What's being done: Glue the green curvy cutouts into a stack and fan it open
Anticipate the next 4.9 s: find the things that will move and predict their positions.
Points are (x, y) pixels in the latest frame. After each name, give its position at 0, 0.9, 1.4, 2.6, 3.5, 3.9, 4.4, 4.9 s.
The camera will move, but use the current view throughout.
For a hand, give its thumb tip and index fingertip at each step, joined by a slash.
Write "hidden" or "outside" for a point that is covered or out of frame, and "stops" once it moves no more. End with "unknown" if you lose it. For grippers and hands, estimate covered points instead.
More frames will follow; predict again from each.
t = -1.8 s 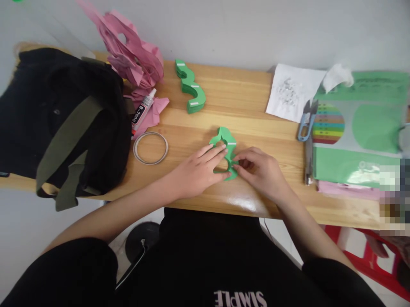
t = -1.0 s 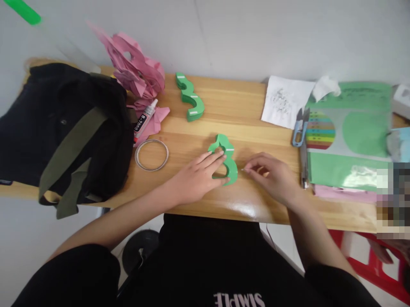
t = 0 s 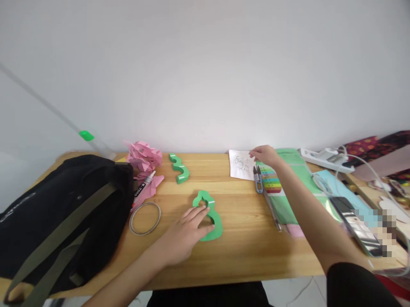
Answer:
left hand: (191, 235)/(214, 230) (213, 234)/(210, 211) (211, 230)/(210, 210) (210, 226)/(210, 209) (206, 218)/(206, 208) (181, 205)/(189, 205) (209, 218)/(211, 203) (208, 229)/(211, 206)
right hand: (251, 154)/(250, 159) (210, 204)/(209, 204) (209, 203)/(209, 202) (213, 201)/(213, 203) (253, 158)/(248, 158) (238, 184)/(233, 183) (235, 201)/(229, 200) (218, 268)/(209, 228)

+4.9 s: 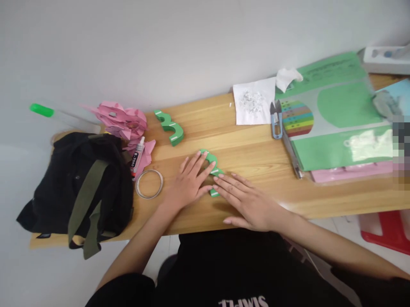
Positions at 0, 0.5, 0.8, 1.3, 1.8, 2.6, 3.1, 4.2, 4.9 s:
green curvy paper cutout stack: (213, 171) (214, 171) (214, 173) (209, 171) (206, 176) (232, 172) (213, 164) (212, 170) (213, 166)
left hand: (213, 185)/(215, 163) (214, 187)/(214, 163) (211, 179)/(206, 166) (207, 185)/(205, 174) (188, 191)/(198, 162) (215, 181)/(218, 163) (192, 163)/(198, 160) (211, 163)/(220, 164) (214, 163)/(219, 162)
right hand: (224, 220)/(213, 187) (225, 230)/(214, 184) (232, 179)/(224, 164) (233, 181)/(227, 170) (224, 182)/(212, 162) (235, 160)/(228, 169) (237, 169)/(229, 158) (225, 169)/(220, 158) (219, 160)/(214, 159)

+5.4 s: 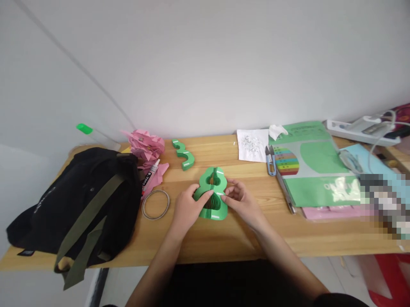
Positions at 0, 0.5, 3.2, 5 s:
green curvy paper cutout stack: (213, 193) (216, 190) (208, 200) (221, 209)
left hand: (211, 191)/(204, 194) (215, 194)/(211, 186) (201, 190)/(215, 195) unknown
right hand: (221, 195)/(225, 182) (218, 193)/(223, 179) (211, 208)/(215, 203) (223, 219)/(219, 206)

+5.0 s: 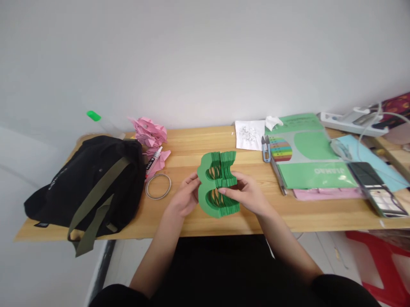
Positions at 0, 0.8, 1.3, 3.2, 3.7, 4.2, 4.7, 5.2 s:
green curvy paper cutout stack: (218, 183) (216, 178) (217, 177) (200, 178) (207, 178) (218, 177) (224, 176) (221, 176)
right hand: (219, 191)/(217, 182) (219, 183)/(221, 176) (223, 180)/(226, 174) (193, 196)/(188, 165) (211, 194)/(207, 173) (233, 176)/(224, 173) (238, 169)/(222, 171) (232, 169)/(222, 173)

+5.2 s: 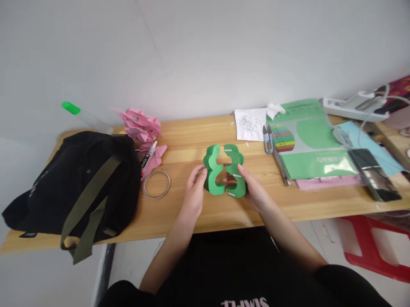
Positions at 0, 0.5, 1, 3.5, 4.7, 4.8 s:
green curvy paper cutout stack: (224, 171) (218, 171) (225, 173) (223, 200) (229, 167) (229, 166)
left hand: (208, 170)/(205, 167) (220, 180)/(214, 170) (225, 180)/(217, 172) (202, 172)/(216, 176) (220, 185)/(220, 182) (221, 186)/(221, 181)
right hand: (236, 164)/(225, 167) (236, 168)/(227, 166) (227, 178)/(222, 169) (243, 212)/(209, 172) (238, 166)/(228, 160) (237, 166)/(229, 160)

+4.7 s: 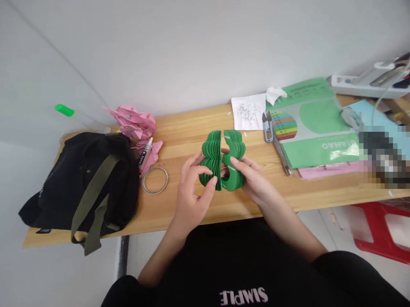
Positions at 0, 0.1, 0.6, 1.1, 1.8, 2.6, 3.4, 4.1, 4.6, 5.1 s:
green curvy paper cutout stack: (222, 159) (222, 159) (224, 156) (226, 152) (220, 165) (203, 166) (212, 174) (213, 176) (212, 177) (214, 170)
left hand: (213, 179)/(212, 176) (214, 179)/(213, 175) (220, 180)/(212, 165) (217, 181)/(219, 165) (203, 162)/(201, 151) (212, 165)/(212, 160) (214, 168)/(213, 162) (210, 161)/(212, 159) (213, 163)/(214, 161) (206, 158)/(211, 156)
right hand: (230, 158)/(222, 153) (229, 158)/(222, 153) (224, 159)/(226, 156) (226, 160)/(228, 151) (224, 175)/(219, 158) (211, 185)/(210, 161) (220, 167)/(220, 163) (226, 168)/(224, 162) (220, 175)/(216, 163) (225, 166)/(227, 160)

